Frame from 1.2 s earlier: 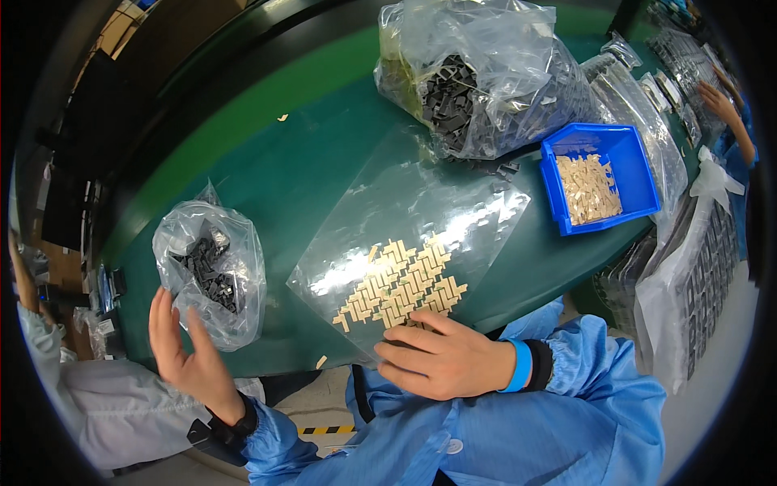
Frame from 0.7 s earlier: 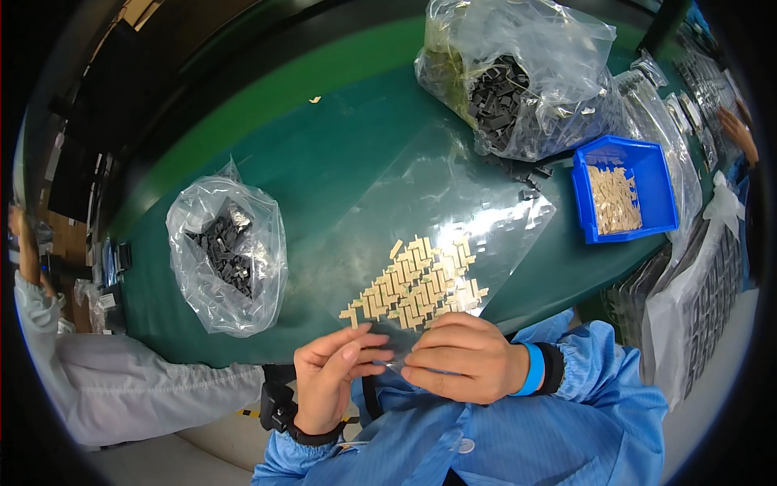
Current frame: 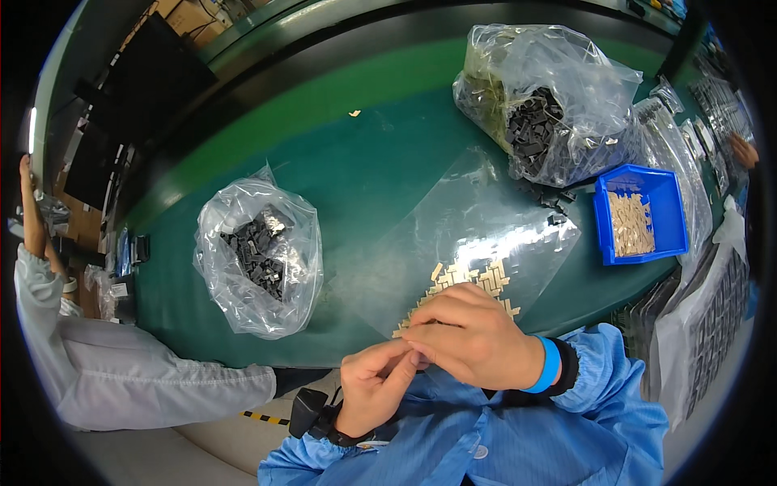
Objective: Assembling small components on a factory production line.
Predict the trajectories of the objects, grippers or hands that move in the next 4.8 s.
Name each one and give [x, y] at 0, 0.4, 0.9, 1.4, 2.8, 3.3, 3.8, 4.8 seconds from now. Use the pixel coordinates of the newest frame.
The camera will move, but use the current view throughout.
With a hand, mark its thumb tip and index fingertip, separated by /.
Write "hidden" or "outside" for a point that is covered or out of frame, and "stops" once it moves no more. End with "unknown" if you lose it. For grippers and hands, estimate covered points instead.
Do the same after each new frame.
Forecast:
small black plastic part: [386, 342] [370, 329] [408, 338] [459, 348] [454, 338] [453, 344] [456, 343] hidden
small beige adhesive piece: hidden hidden hidden [463, 351] [453, 334] [455, 350] [458, 349] hidden
left hand: [414, 354]/[418, 340] [377, 333]/[374, 327] [425, 350]/[435, 330] [452, 360]/[464, 354] [444, 346]/[452, 334] [446, 345]/[444, 331] [449, 350]/[454, 335] [525, 349]/[543, 352]
right hand: [422, 354]/[412, 334] [447, 317]/[443, 301] [452, 356]/[448, 341] [478, 351]/[473, 337] [477, 343]/[471, 334] [469, 348]/[459, 340] [471, 344]/[466, 340] [600, 283]/[596, 276]

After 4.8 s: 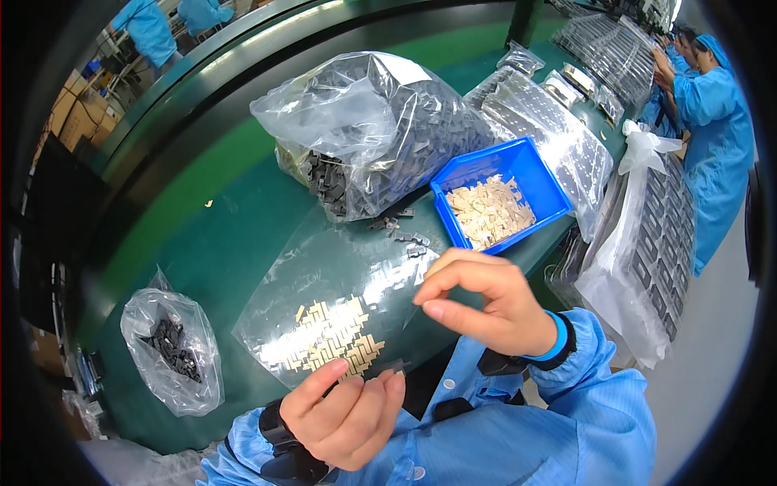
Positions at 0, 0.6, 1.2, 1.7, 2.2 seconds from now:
small black plastic part: hidden hidden [494, 255] [487, 271] [380, 350]
small black plastic part: hidden hidden [413, 243] [407, 251] [342, 376]
left hand: [379, 381]/[393, 382] [389, 370]/[402, 364] [411, 275]/[418, 250] [400, 263]/[403, 251] [328, 381]/[333, 366]
right hand: [440, 299]/[434, 294] [424, 337]/[416, 323] [503, 261]/[507, 257] [493, 277]/[496, 269] [389, 359]/[383, 350]

